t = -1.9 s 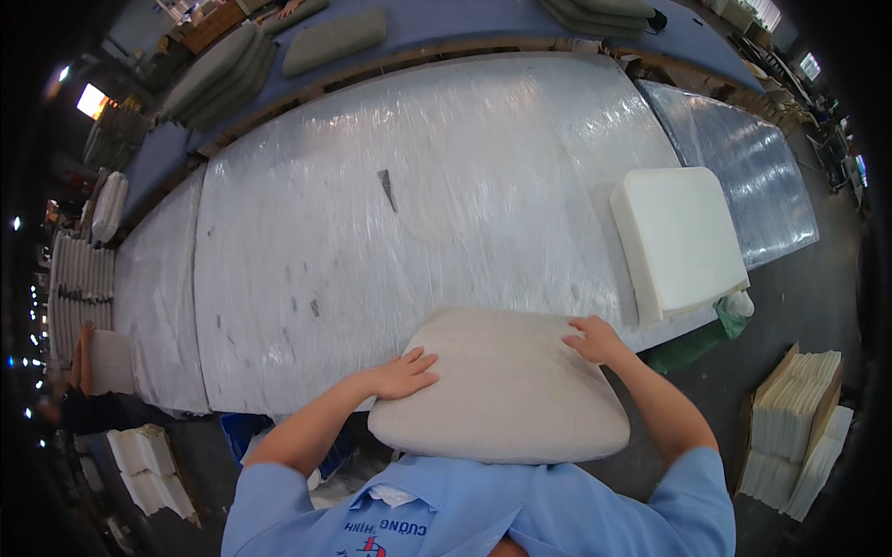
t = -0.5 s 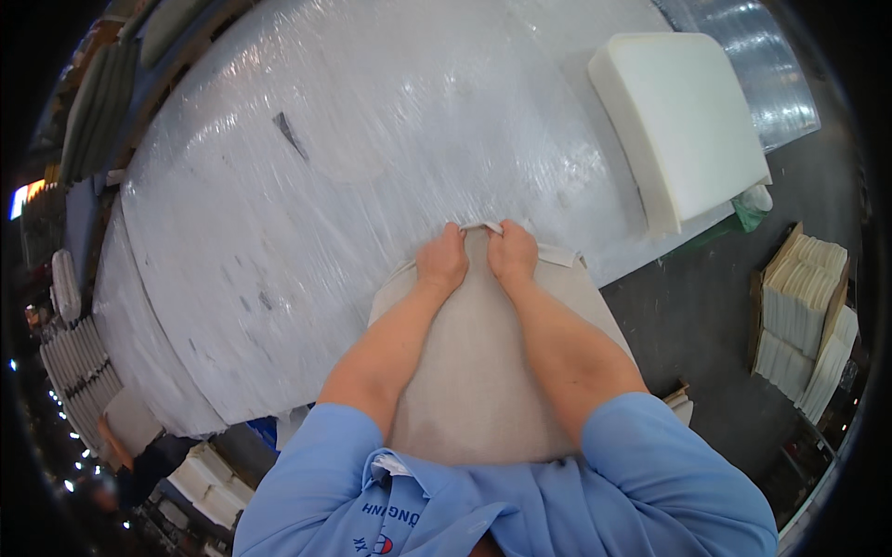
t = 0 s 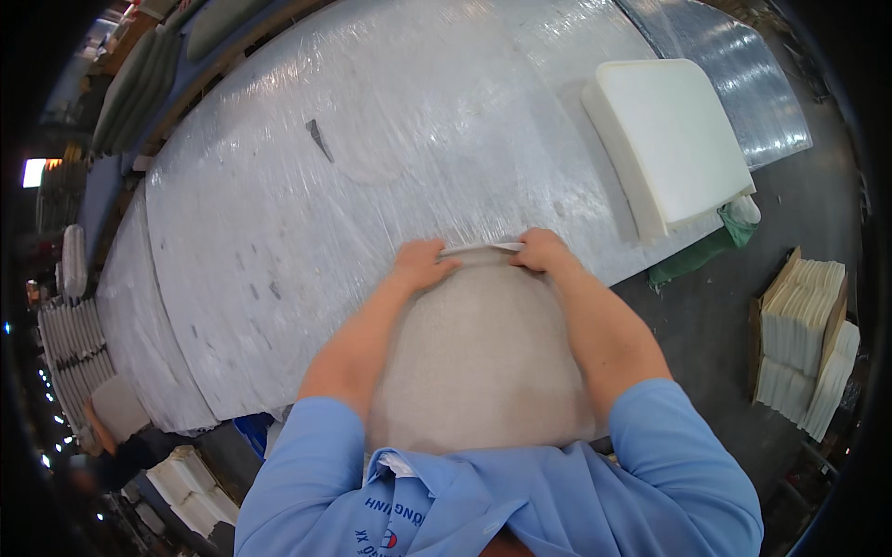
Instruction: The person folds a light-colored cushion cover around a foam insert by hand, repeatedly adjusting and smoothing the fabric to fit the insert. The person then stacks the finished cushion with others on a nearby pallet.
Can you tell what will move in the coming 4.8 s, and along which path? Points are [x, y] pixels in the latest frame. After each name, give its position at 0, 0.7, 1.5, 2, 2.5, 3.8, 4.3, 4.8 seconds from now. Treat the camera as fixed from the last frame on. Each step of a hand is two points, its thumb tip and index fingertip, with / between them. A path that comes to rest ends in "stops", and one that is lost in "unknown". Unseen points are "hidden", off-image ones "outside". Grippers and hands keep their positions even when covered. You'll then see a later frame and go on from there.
light beige covered cushion: [481, 355] [486, 358] [488, 358] [490, 336] [434, 281] [409, 276] [399, 267] [398, 249]
left hand: [454, 256]/[441, 251] [425, 246]/[418, 261] [426, 245]/[421, 262] [362, 335]/[368, 314] [209, 209]/[249, 209] [414, 322]/[385, 237] [413, 344]/[375, 266] [424, 307]/[361, 222]
right hand: [513, 256]/[521, 252] [542, 239]/[547, 246] [547, 240]/[551, 246] [589, 292]/[591, 285] [545, 278]/[517, 287] [438, 356]/[450, 242] [422, 292]/[437, 196] [380, 150]/[407, 82]

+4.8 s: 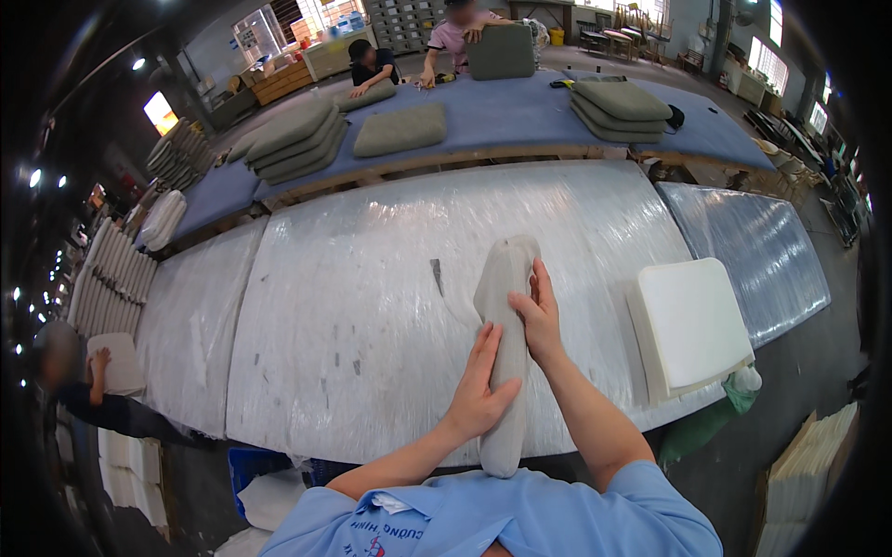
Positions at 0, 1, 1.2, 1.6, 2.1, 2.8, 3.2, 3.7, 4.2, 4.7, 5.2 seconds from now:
left hand: [514, 382]/[495, 327] [492, 245]/[502, 251] [499, 241]/[513, 253] [507, 238]/[514, 252] [506, 237]/[518, 255] [507, 236]/[519, 253] [506, 237]/[514, 255] [510, 238]/[522, 256] [541, 245]/[535, 256] [529, 240]/[530, 250] [520, 238]/[523, 249]
right hand: [515, 294]/[533, 261] [522, 213]/[524, 247] [520, 212]/[524, 243] [516, 220]/[520, 243] [517, 218]/[524, 240] [504, 220]/[513, 232] [512, 224]/[510, 226] [518, 224]/[519, 229] [506, 212]/[514, 234] [499, 464]/[499, 449] [505, 308]/[508, 307]

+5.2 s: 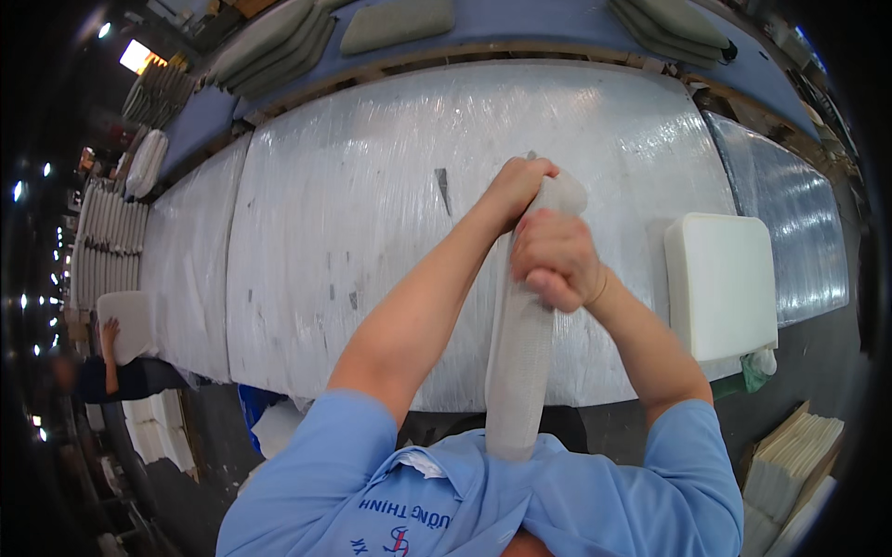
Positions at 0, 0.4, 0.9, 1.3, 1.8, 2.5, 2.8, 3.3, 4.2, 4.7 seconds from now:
light beige covered cushion: [524, 331] [565, 340] [583, 318] [547, 366] [548, 381] [551, 391] [547, 371] [531, 335] [529, 510] [546, 533]
left hand: [552, 165]/[555, 177] [619, 175]/[616, 188] [480, 338]/[482, 346] [426, 397]/[434, 397] [462, 346]/[461, 330] [451, 347]/[441, 332] [425, 392]/[437, 375] [444, 419]/[446, 393] outside outside
right hand: [529, 280]/[533, 274] [620, 216]/[609, 236] [695, 237]/[681, 242] [618, 315]/[600, 322] [575, 349]/[590, 332] [602, 348]/[612, 333] [628, 371]/[609, 376] [552, 367]/[553, 377] [534, 554]/[544, 543] outside

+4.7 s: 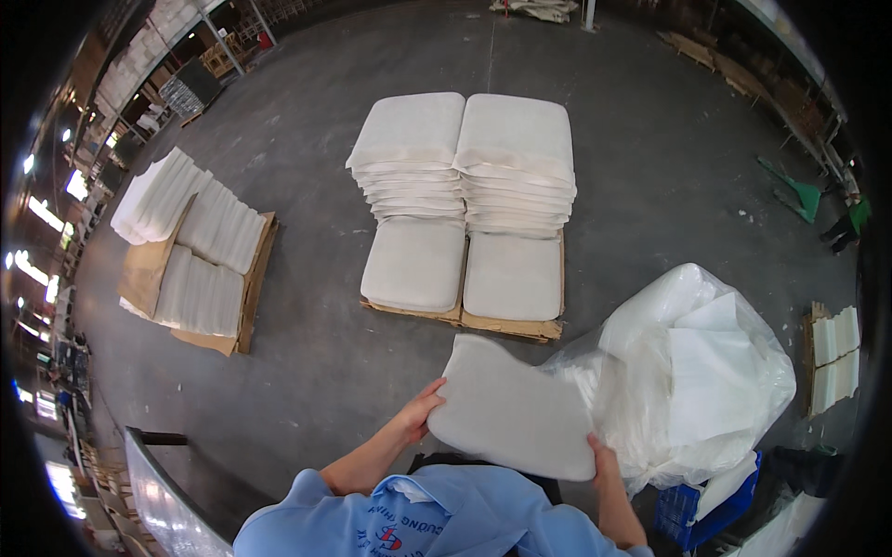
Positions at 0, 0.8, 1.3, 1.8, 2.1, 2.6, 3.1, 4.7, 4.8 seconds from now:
light beige covered cushion: [513, 411] [513, 274] [513, 274] [506, 282] [502, 274] [508, 280] [515, 288] [510, 275] [510, 275]
left hand: [446, 398]/[449, 378] [422, 355]/[420, 356] [461, 313]/[459, 323] [459, 305]/[466, 311] [455, 303]/[455, 312] [455, 308]/[461, 313] [439, 330]/[440, 341] [409, 299]/[399, 288] [429, 325]/[422, 319]
right hand: [590, 431]/[582, 436] [566, 357]/[572, 368] [567, 295]/[575, 308] [574, 276]/[573, 289] [562, 265]/[562, 277] [571, 276]/[565, 288] [571, 272]/[571, 288] [532, 314]/[545, 314] [490, 345]/[495, 351]

